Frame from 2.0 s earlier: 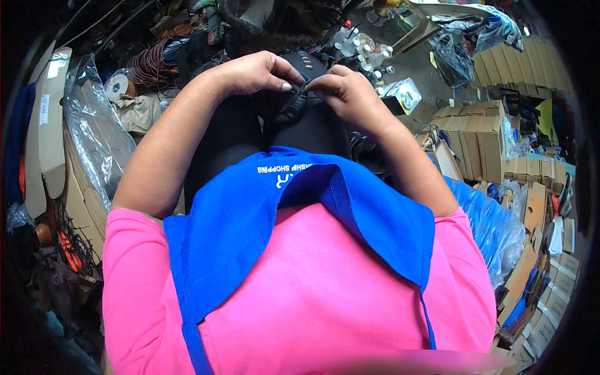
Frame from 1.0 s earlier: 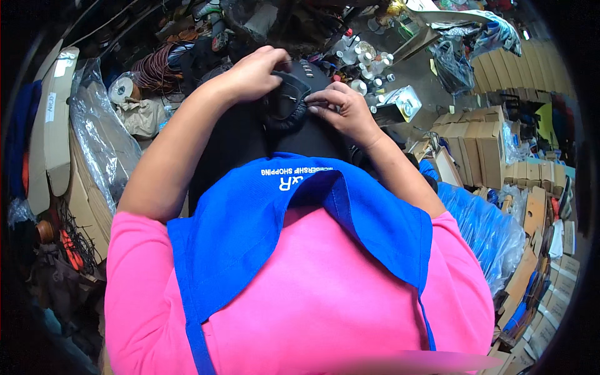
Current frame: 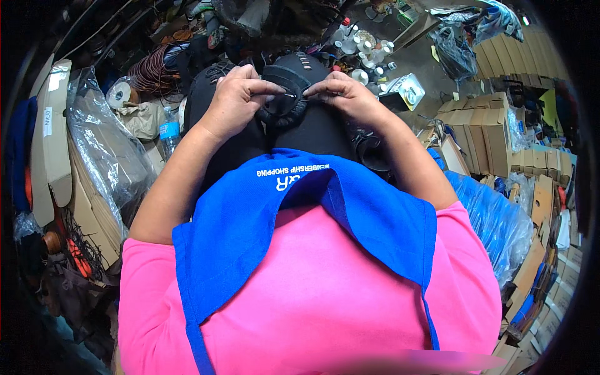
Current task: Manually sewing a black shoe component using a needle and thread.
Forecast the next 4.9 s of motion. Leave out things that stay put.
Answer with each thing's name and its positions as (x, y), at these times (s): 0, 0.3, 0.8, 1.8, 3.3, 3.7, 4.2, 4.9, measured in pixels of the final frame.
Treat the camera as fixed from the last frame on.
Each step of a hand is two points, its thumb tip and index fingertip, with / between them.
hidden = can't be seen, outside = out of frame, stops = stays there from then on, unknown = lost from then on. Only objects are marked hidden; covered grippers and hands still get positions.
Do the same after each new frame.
metal sewing needle: (288, 95) (288, 96) (292, 97) hidden hidden hidden (344, 46) (319, 71)
black thread: hidden hidden hidden hidden hidden hidden (315, 77) (317, 91)
left hand: (266, 97)/(279, 89) (267, 99)/(280, 91) (272, 102)/(284, 93) (282, 104)/(285, 91) (281, 97)/(278, 91) (270, 101)/(270, 97) (157, 52)/(171, 54) (97, 100)/(97, 91)
right hand: (322, 101)/(307, 93) (321, 99)/(307, 94) (320, 101)/(306, 95) (309, 100)/(300, 90) (318, 93)/(315, 91) (322, 97)/(315, 96) (363, 42)/(347, 48) (427, 88)/(421, 80)

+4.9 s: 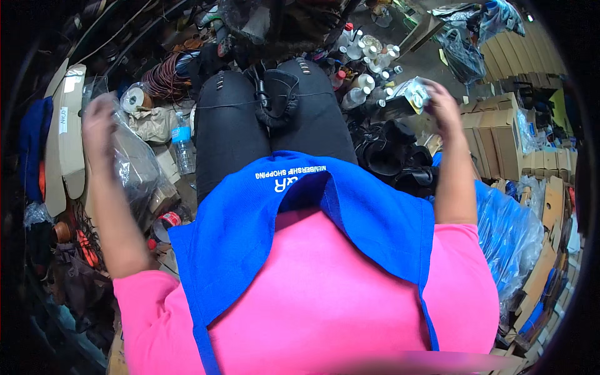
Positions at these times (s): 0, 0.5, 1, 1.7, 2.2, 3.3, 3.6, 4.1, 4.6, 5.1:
black leather shoe upper: (277, 97) (283, 104) (286, 106) (286, 109) (278, 98) (278, 98) (280, 98) (286, 91) (282, 92) (283, 96)
metal sewing needle: (315, 74) (300, 92) (296, 101) hidden hidden hidden hidden hidden hidden (337, 81)
black thread: (314, 94) (293, 83) (292, 87) (292, 92) (294, 99) (287, 95) (271, 92) (226, 82) (221, 84) (313, 103)
left hand: (105, 109)/(105, 100) (286, 95)/(287, 86) (281, 105)/(292, 98) (285, 96)/(284, 84) (225, 133)/(219, 128) (239, 116)/(246, 98) (260, 129)/(263, 111) (291, 135)/(283, 119) (296, 130)/(289, 114) (275, 108)/(271, 99)
right hand: (429, 86)/(423, 78) (314, 88)/(309, 83) (314, 108)/(304, 101) (317, 106)/(308, 103) (401, 63)/(382, 59) (324, 81)/(317, 64) (293, 101)/(303, 101) (296, 94)/(312, 100) (303, 88)/(324, 88) (345, 99)/(356, 105)

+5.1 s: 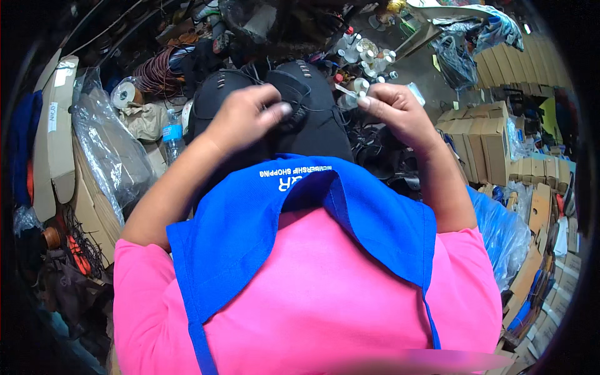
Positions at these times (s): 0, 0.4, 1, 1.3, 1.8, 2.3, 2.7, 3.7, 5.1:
metal sewing needle: (346, 90) (313, 101) (312, 102) (314, 104) (313, 101) (313, 101) (312, 102) (298, 104) hidden
left hand: (281, 110)/(277, 101) (296, 93)/(300, 87) (294, 96)/(303, 93) (295, 97)/(305, 94) (293, 100)/(302, 93) (293, 103)/(302, 94) (294, 103)/(302, 94) (274, 106)/(281, 96) (275, 107)/(283, 101)
right hand: (353, 108)/(361, 114) (330, 105)/(325, 99) (326, 106)/(322, 99) (323, 110)/(319, 102) (323, 104)/(313, 99) (324, 106)/(313, 101) (324, 107)/(314, 101) (326, 112)/(311, 102) (324, 106)/(311, 102)

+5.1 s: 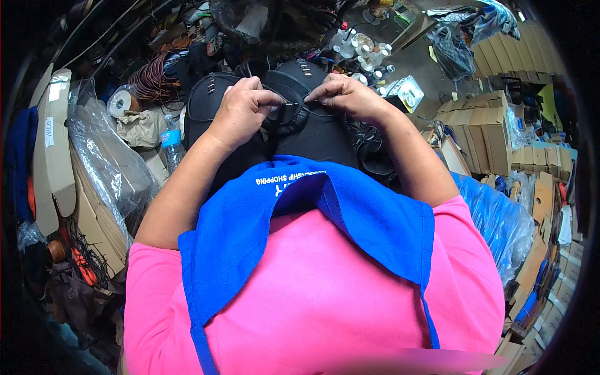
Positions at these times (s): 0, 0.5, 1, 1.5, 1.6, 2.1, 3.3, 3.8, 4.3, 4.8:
metal sewing needle: (289, 104) (286, 99) (289, 104) (292, 103) (294, 103) (307, 103) (316, 100) (312, 99) (330, 80) (348, 60)
metal sewing needle: hidden hidden hidden hidden hidden (284, 101) hidden hidden (253, 110) (144, 76)
black thread: (317, 114) (211, 79) (316, 117) (317, 116) (317, 116) (266, 85) (311, 113) (318, 92) (278, 106) (267, 91)
left hand: (271, 108)/(279, 102) (269, 105)/(278, 97) (272, 109)/(281, 100) (276, 106)/(285, 98) (280, 103)/(288, 96) (262, 105)/(270, 94) (277, 101)/(281, 94) (282, 105)/(279, 100) (229, 114)/(232, 108) (131, 67)/(144, 71)
right hand: (320, 104)/(308, 101) (323, 118)/(306, 107) (322, 103)/(307, 99) (321, 105)/(306, 101) (319, 104)/(305, 100) (316, 112)/(304, 99) (329, 114)/(330, 111) (336, 85)/(337, 78) (335, 106)/(327, 101) (366, 48)/(355, 53)

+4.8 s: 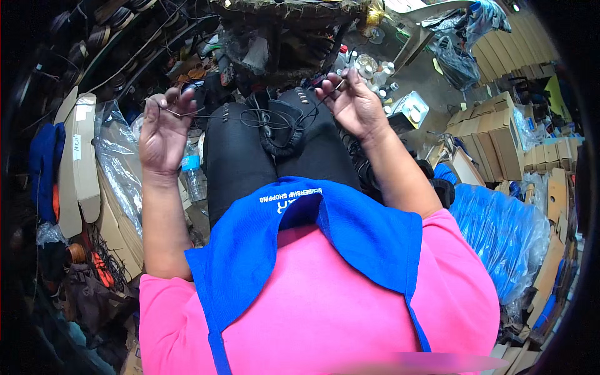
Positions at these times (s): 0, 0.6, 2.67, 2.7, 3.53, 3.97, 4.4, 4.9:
black leather shoe upper: (281, 128) (281, 128) (291, 135) (292, 136) (280, 125) stops
black thread: (267, 118) (307, 125) hidden hidden (293, 127) (291, 119) (311, 116) (311, 121)
left hand: (149, 99)/(161, 102) (152, 123)/(155, 115) (287, 136)/(300, 129) (287, 137)/(301, 130) (261, 159)/(255, 146) (220, 68)/(229, 93) (212, 70)/(207, 93) (173, 99)/(182, 104)
right hand: (356, 69)/(347, 75) (408, 101)/(403, 95) (320, 135)/(307, 133) (320, 133)/(308, 132) (344, 110)/(341, 119) (345, 131)/(348, 130) (372, 150)/(386, 155) (397, 109)/(390, 100)

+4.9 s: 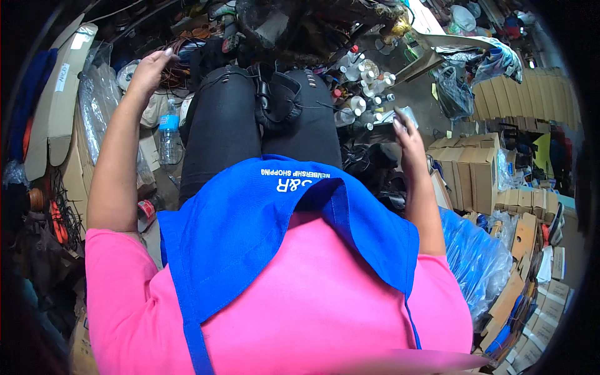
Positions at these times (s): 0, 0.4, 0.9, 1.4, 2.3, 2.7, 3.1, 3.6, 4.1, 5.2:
black leather shoe upper: (278, 99) (277, 101) (267, 90) (249, 58) (268, 79) (266, 84) (271, 95) (270, 95) (270, 96) (264, 87)
metal sewing needle: hidden hidden hidden hidden hidden hidden (297, 94) (293, 97) (295, 93) (278, 96)
black thread: (309, 107) (276, 98) (267, 99) (250, 90) (267, 64) (291, 109) (295, 104) (287, 85) (287, 84) (264, 64)
left hand: (176, 49)/(182, 58) (262, 67)/(245, 61) (242, 63)/(229, 61) (206, 50)/(200, 48) (266, 124)/(270, 101) (268, 124)/(270, 106) (265, 90)/(283, 83) (265, 95)/(278, 87) (270, 96)/(282, 88) (238, 104)/(250, 95)
right hand: (394, 119)/(389, 108) (294, 103)/(295, 93) (283, 106)/(300, 111) (291, 93)/(296, 105) (288, 86)/(298, 91) (313, 103)/(319, 107) (309, 102)/(303, 95) (303, 99)/(299, 94) (305, 99)/(300, 94) (302, 113)/(291, 98)

